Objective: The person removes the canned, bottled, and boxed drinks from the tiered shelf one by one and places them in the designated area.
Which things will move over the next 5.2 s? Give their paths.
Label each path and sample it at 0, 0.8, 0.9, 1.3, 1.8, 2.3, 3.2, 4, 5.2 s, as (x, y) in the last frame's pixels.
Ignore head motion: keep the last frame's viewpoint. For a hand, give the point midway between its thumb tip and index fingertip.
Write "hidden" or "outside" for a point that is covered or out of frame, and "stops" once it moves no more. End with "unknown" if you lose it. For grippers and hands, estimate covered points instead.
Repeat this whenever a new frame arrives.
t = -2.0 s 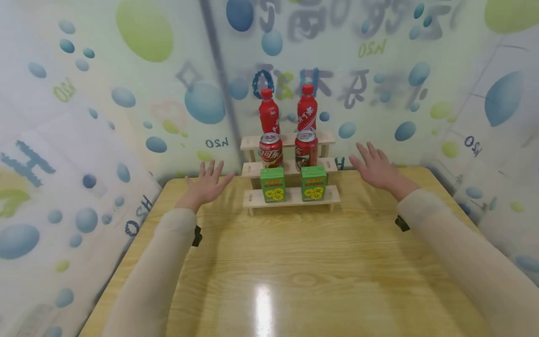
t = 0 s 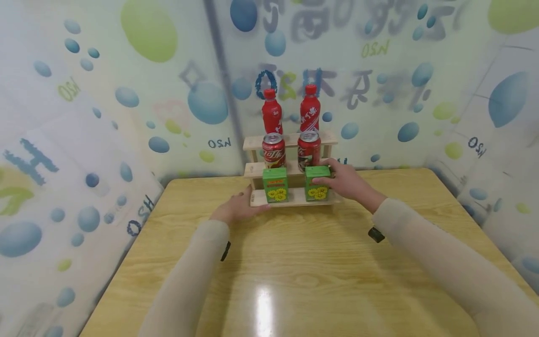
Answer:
red plastic bottle: (310, 110) (310, 110) (310, 110) (310, 110) (310, 110) (310, 110) (309, 110) (337, 106) (363, 153)
right hand: (313, 172) (321, 169) (318, 171) (313, 171) (316, 137) (308, 110) (303, 105) (333, 93) (361, 144)

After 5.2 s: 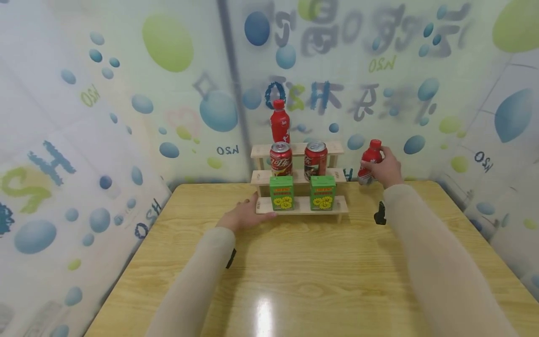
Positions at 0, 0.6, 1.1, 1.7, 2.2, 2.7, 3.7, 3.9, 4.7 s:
red plastic bottle: (370, 163) (365, 173) stops
red plastic bottle: (280, 124) (280, 124) (280, 124) (280, 124) (280, 124) (280, 124) (280, 124) (281, 124) (309, 107)
right hand: (367, 154) (364, 165) (362, 164) (360, 123) (331, 98) (294, 106) (275, 116) (276, 116) (307, 99)

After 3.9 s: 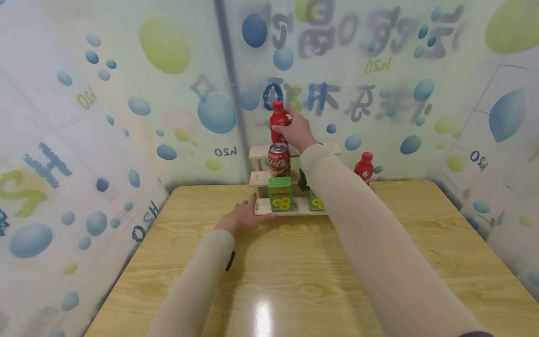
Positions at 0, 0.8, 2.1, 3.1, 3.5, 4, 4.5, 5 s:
red plastic bottle: (279, 125) (307, 107) (405, 146) (397, 170) (397, 170) (397, 173) (397, 175) (400, 171)
right hand: (274, 117) (304, 100) (406, 135) (398, 159) (398, 161) (398, 164) (400, 161) (382, 107)

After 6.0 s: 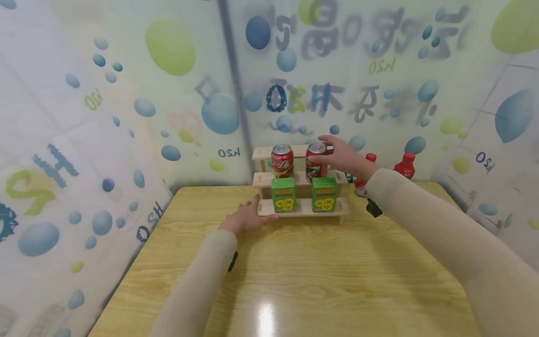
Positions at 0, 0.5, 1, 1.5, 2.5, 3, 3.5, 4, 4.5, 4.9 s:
red cola can: (316, 161) (316, 161) (317, 161) (328, 161) (394, 178) (408, 191) (413, 198) (414, 200) (417, 196) (417, 196)
right hand: (310, 146) (312, 151) (311, 153) (322, 152) (391, 164) (406, 179) (413, 186) (417, 188) (407, 159) (330, 138)

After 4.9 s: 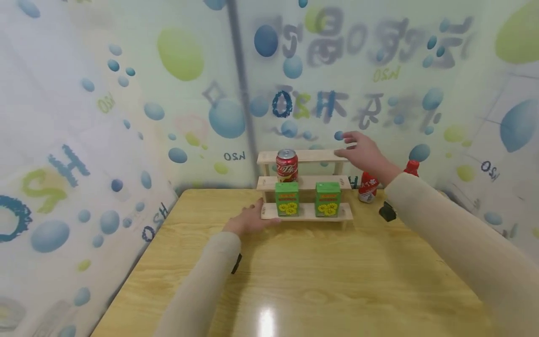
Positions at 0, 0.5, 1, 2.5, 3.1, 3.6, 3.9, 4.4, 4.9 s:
red cola can: (287, 166) (287, 166) (286, 166) (371, 186) (378, 197) (378, 199) stops
right hand: (334, 143) (288, 152) (280, 156) (370, 173) (375, 187) (376, 188) (377, 190) (373, 177) (357, 165)

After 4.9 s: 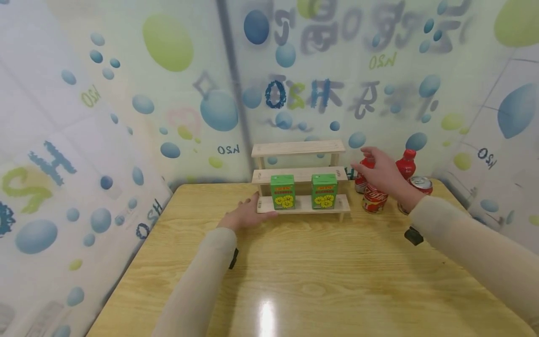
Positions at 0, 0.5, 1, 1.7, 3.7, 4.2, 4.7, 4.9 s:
green drink carton: (323, 192) (323, 192) (323, 192) (326, 193) hidden hidden (433, 224) (433, 224)
right hand: (353, 156) (330, 167) (326, 176) (328, 178) unknown

